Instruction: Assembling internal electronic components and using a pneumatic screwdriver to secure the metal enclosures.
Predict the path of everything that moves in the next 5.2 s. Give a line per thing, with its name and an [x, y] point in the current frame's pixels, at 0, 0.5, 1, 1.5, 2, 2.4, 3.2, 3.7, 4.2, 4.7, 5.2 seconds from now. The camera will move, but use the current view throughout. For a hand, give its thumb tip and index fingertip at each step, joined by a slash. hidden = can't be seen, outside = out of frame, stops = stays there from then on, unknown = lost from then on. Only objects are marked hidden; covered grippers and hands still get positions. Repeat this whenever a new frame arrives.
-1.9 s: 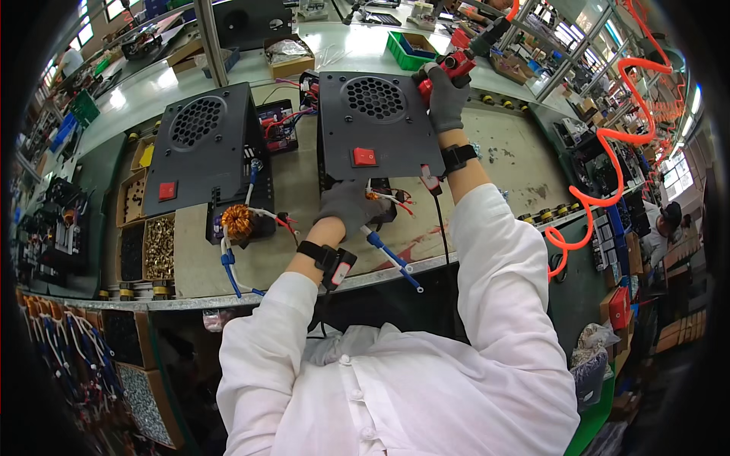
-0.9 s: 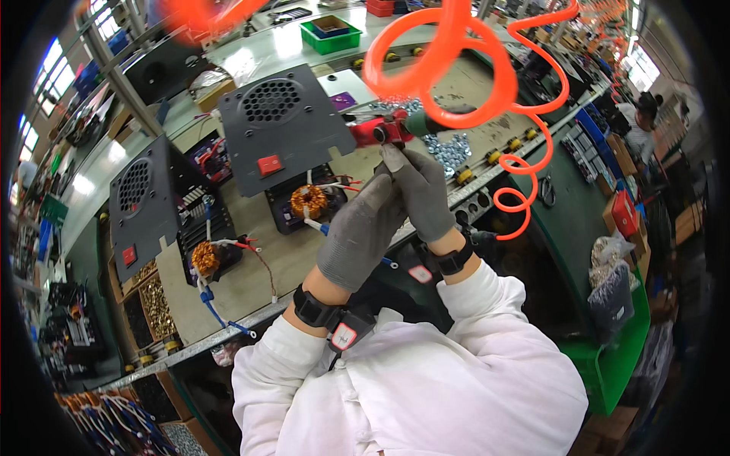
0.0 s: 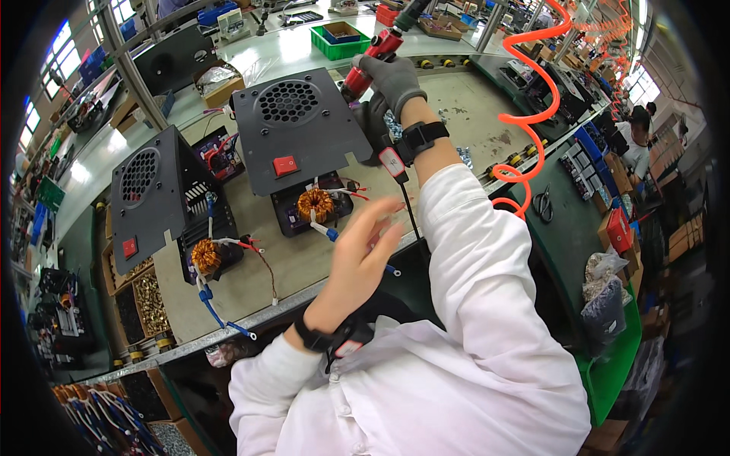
red pneumatic screwdriver: [374, 57] [353, 48] [354, 45] [348, 47] [342, 46] [345, 41] [341, 46] [337, 40] [336, 39] [333, 42] [346, 47]
gray work glove: [376, 120] [360, 110] [357, 108] [349, 111] [342, 113] [345, 108] hidden hidden hidden hidden [355, 133]
left hand: [400, 228]/[395, 201] [459, 197]/[466, 191] [412, 267]/[420, 260] [444, 228]/[457, 220] [459, 304]/[468, 279] [421, 295]/[410, 284] [505, 227]/[512, 218] [510, 230]/[521, 218] [489, 208]/[500, 198] [452, 276]/[477, 262] [356, 254]/[355, 248]
right hand: [357, 60]/[365, 70] [332, 60]/[345, 65] [334, 57]/[344, 62] [329, 61]/[338, 63] [324, 61]/[335, 62] [327, 58]/[338, 61] [324, 63]/[338, 63] [318, 64]/[336, 67] [316, 65]/[332, 62] [316, 59]/[333, 64] [325, 65]/[339, 67]

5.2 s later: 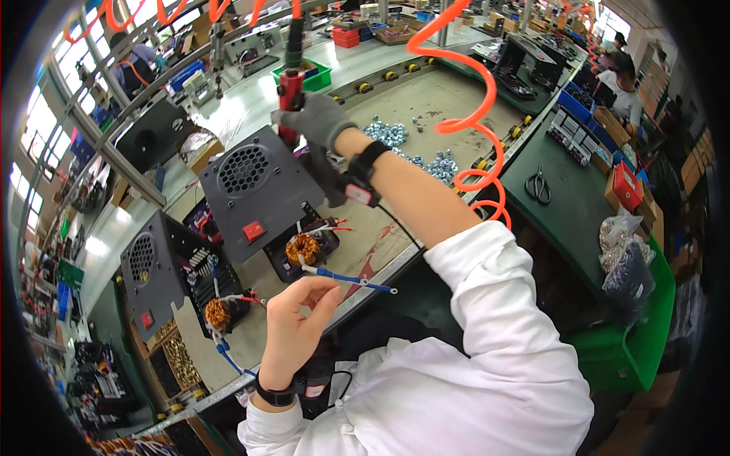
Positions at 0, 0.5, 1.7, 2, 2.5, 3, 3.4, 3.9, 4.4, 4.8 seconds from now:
red pneumatic screwdriver: [291, 93] [333, 136] [338, 129] [350, 128] [333, 114] [344, 119] [328, 115] [339, 114] [350, 119] [362, 117]
gray work glove: [323, 173] [348, 219] hidden hidden [373, 204] [374, 208] [363, 211] [372, 211] [379, 216] [387, 215]
gray work glove: hidden hidden [389, 228] [418, 255] [381, 211] [384, 212] [374, 214] [384, 211] [390, 217] [398, 216]
left hand: [334, 293]/[333, 288] [335, 275]/[325, 253] [340, 169]/[340, 153] [344, 173]/[346, 152] [341, 147]/[333, 134] [352, 137]/[332, 141] [339, 136]/[322, 137] [351, 136]/[330, 137] [355, 145]/[341, 147] [368, 136]/[350, 138]
right hand: [275, 119]/[292, 113] [309, 158]/[317, 155] [351, 197]/[346, 171] [367, 252]/[359, 213] [343, 322]/[346, 285] [305, 326]/[303, 307] [337, 401]/[323, 402] [284, 359]/[272, 362] [256, 355]/[264, 369] [292, 375]/[303, 380]

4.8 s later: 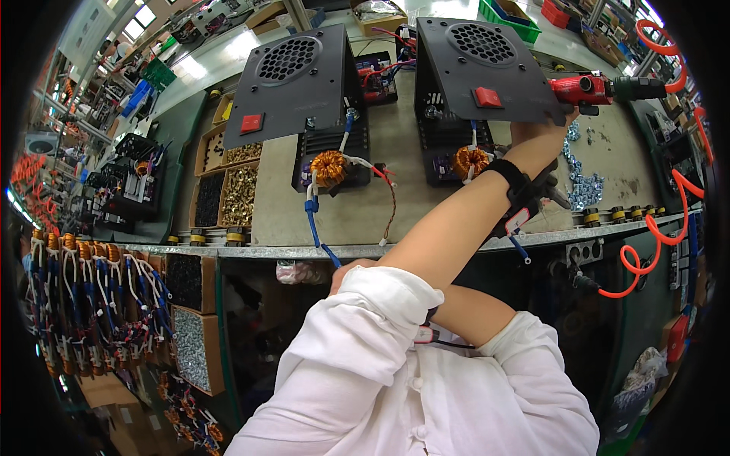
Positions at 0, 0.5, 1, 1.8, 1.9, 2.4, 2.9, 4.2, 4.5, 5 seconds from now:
red pneumatic screwdriver: [579, 90] [565, 80] [570, 76] [566, 79] [566, 83] [568, 125] [568, 124] hidden [473, 216] [473, 216]
gray work glove: [547, 188] [536, 178] [529, 172] [521, 171] [523, 175] [488, 193] [321, 232] [412, 218] [423, 230] [383, 242]
gray work glove: [557, 196] [545, 186] [539, 180] [530, 181] [533, 185] [500, 209] [375, 253] [441, 252] [487, 210] [485, 220]
left hand: [578, 110]/[556, 98] [553, 91]/[548, 91] [569, 103]/[554, 99] [565, 108]/[543, 96] [565, 108]/[541, 90] [514, 160]/[499, 151] [274, 106]/[307, 87] [385, 169]/[401, 179] [381, 165]/[405, 174] [479, 251]/[473, 223]
right hand: [354, 280]/[361, 291] [298, 322]/[314, 327] [405, 314]/[405, 302] [598, 188]/[604, 167] [598, 155]/[611, 134] [592, 115]/[588, 98] [598, 126]/[606, 104] [467, 255]/[466, 226] [514, 208]/[507, 200] [516, 193]/[506, 195]

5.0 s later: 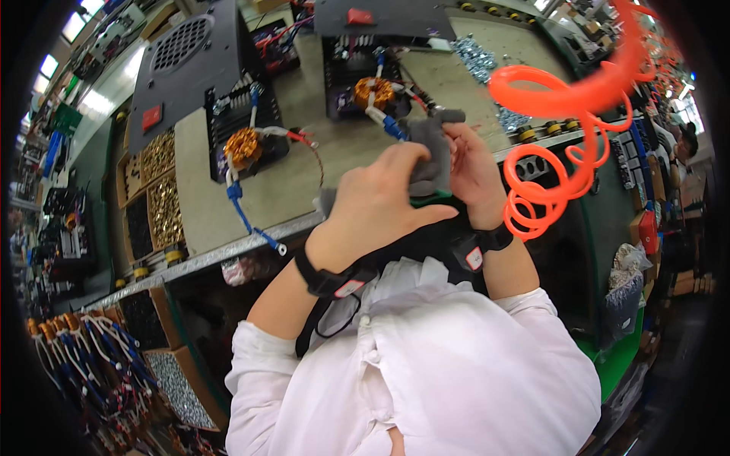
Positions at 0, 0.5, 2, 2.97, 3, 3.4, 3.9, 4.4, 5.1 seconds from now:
gray work glove: [327, 202] [283, 238] [233, 321] [274, 286] [268, 290] [216, 356] [310, 325] [190, 279] [190, 247]
gray work glove: [429, 154] [257, 159] [273, 224] [278, 211] [274, 213] [241, 224] [243, 270] hidden hidden
left hand: [432, 186]/[419, 158] [256, 151]/[256, 143] [295, 259]/[288, 235] [347, 298]/[354, 293] [342, 297]/[343, 290] [282, 277]/[269, 270] [330, 313]/[322, 298] [114, 258]/[131, 244] [185, 251]/[172, 245]
right hand: [454, 123]/[444, 126] [368, 266]/[368, 256] [297, 203]/[313, 223] [232, 177]/[207, 204] [228, 201]/[206, 210] [215, 252]/[214, 232] [182, 296]/[165, 255] [212, 263]/[199, 231] [179, 204]/[184, 210]

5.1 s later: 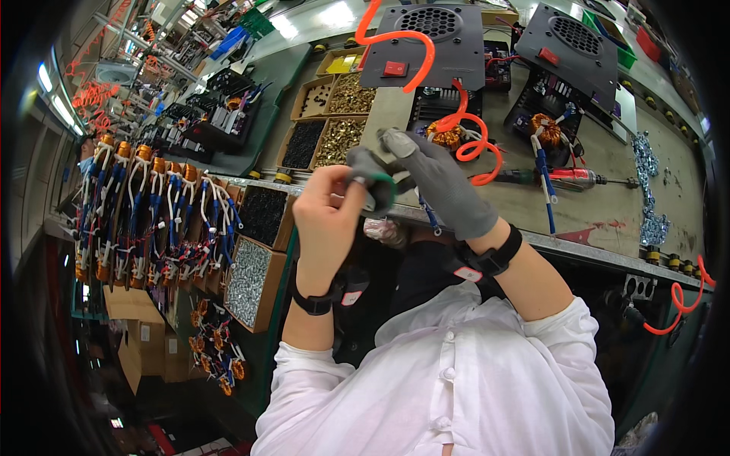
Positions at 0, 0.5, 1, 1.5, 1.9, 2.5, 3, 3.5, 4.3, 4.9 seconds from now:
gray work glove: [372, 182] [379, 201] [381, 198] [366, 169] [335, 162] [333, 144] [333, 128] [316, 112] [334, 140] hidden
left hand: [361, 183]/[353, 172] [353, 189]/[363, 182] [363, 211]/[362, 200] [336, 164]/[361, 169] [354, 157]/[359, 145] [350, 130]/[360, 111] [352, 101]/[344, 85] [363, 78]/[343, 86] [366, 150]/[365, 131] [374, 151]/[367, 122]
right hand: [393, 146]/[384, 152] [379, 198]/[380, 181] [406, 179]/[400, 192] [388, 213]/[386, 195] [357, 226]/[362, 211] [360, 203]/[364, 189] [366, 183]/[376, 176] [352, 166]/[363, 156] [368, 147]/[358, 162] [338, 155]/[341, 136]

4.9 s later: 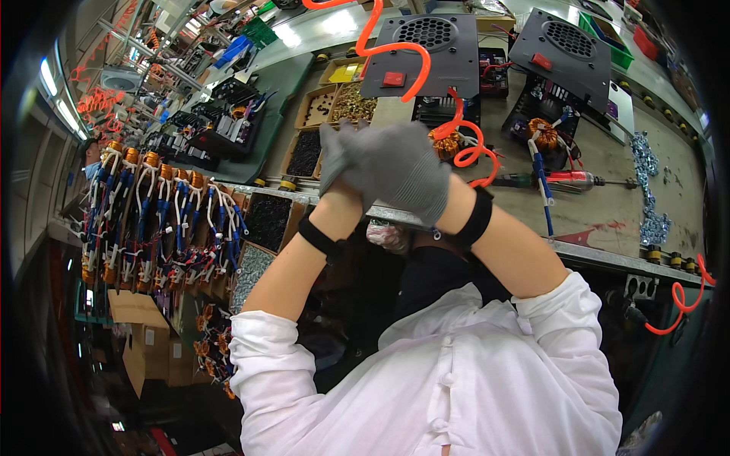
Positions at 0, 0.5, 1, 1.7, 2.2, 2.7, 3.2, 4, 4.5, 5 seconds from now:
red pneumatic screwdriver: [568, 180] [568, 180] [568, 180] [568, 180] [568, 180] [568, 180] [551, 197] [658, 135] [641, 135] [644, 75]
black metal enclosure with fan grille and red switch: [557, 73] [557, 73] [557, 73] [557, 73] [557, 73] [557, 73] [557, 73] [561, 72] [540, 98] [556, 108]
left hand: [380, 157]/[374, 128] [415, 94]/[411, 83] [430, 58]/[437, 56] [323, 104]/[337, 110] [407, 157]/[420, 138] [292, 150]/[343, 127] [335, 203]/[355, 236] [564, 141]/[552, 125] [557, 149]/[549, 138] [563, 155]/[556, 147]
right hand: [346, 161]/[348, 142] [291, 224]/[300, 209] [314, 182]/[334, 175] [326, 223]/[332, 212] [429, 161]/[422, 144] [550, 163]/[552, 147] [573, 206]/[573, 187] [647, 134]/[654, 128] [639, 154]/[645, 134] [626, 63]/[637, 60]

